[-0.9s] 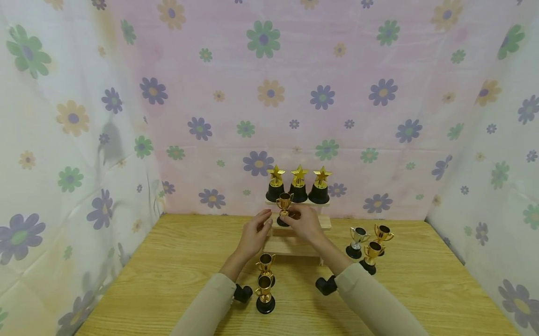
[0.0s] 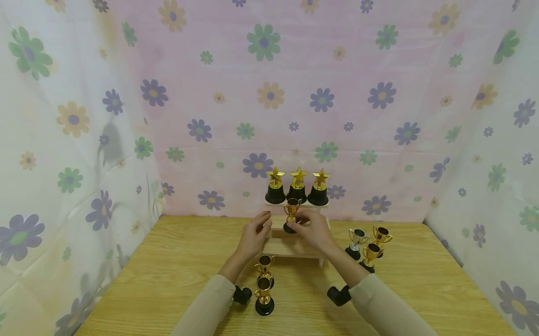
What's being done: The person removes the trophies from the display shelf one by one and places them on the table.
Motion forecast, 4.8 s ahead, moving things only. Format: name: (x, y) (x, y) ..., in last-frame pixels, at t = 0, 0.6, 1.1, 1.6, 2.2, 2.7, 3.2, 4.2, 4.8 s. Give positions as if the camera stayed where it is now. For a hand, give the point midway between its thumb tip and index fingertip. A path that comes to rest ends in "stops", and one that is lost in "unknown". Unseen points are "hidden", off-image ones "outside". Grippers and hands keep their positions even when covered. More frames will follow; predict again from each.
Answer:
small bronze cup trophy: (292, 216) (297, 223) (299, 232) (298, 241) (296, 251) (290, 262) (285, 272) (283, 281) (284, 280)
right hand: (284, 221) (289, 227) (292, 238) (290, 247) (288, 258) (283, 268) (279, 279) (278, 288) (284, 271)

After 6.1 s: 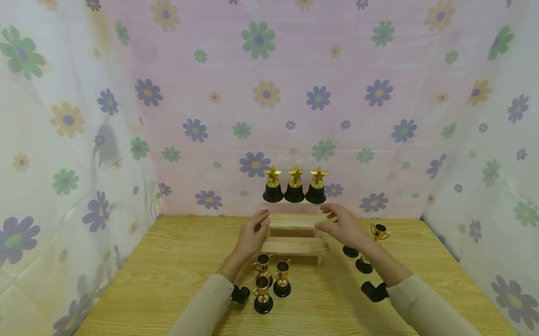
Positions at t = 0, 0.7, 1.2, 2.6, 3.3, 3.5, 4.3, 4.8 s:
gold star trophy with black base: (317, 186) (317, 186) (317, 186) (318, 186) (318, 192) (318, 194) (319, 201) (319, 213)
right hand: (313, 216) (316, 193) (313, 189) (312, 188) (312, 192) (313, 193) (314, 202) (312, 214)

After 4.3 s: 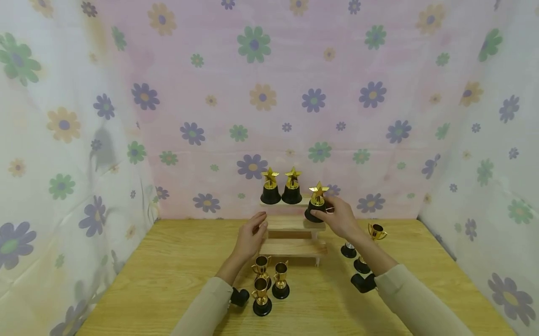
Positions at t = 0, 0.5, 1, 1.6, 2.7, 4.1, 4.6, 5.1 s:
gold star trophy with black base: (317, 203) (316, 214) (316, 224) (313, 237) (309, 259) (301, 273) stops
right hand: (311, 203) (310, 215) (309, 224) (305, 239) (302, 260) (293, 275) stops

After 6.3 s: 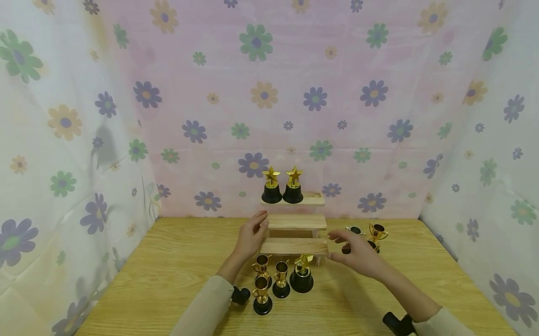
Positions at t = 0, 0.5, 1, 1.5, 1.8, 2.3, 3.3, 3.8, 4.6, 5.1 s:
gold star trophy with black base: (293, 186) (293, 186) (293, 186) (293, 186) (293, 186) (293, 186) (293, 185) (295, 189) (298, 194) (301, 199)
right hand: (321, 244) (318, 216) (306, 200) (299, 194) (294, 192) (288, 190) (287, 190) (288, 192) (291, 204) (292, 207)

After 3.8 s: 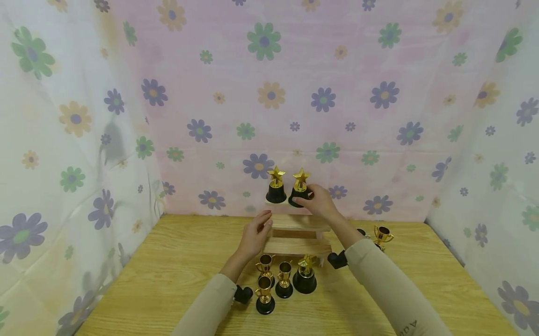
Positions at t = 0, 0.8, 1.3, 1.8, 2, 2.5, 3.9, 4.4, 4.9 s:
gold star trophy with black base: (300, 189) (303, 195) (305, 200) (308, 208) (311, 212) (323, 222) (335, 252) (341, 258) (341, 264)
right hand: (293, 192) (296, 205) (297, 208) (300, 216) (302, 219) (316, 224) (328, 256) (333, 262) (334, 270)

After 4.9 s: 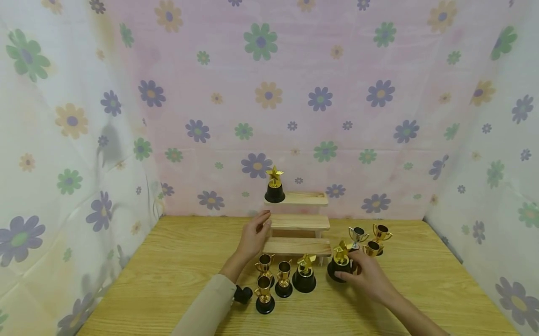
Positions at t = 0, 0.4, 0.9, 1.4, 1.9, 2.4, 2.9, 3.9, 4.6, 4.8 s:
right hand: (333, 268) (334, 269) (334, 268) (335, 269) (345, 270) (350, 257) (337, 229) (299, 191) (282, 191) (278, 191)

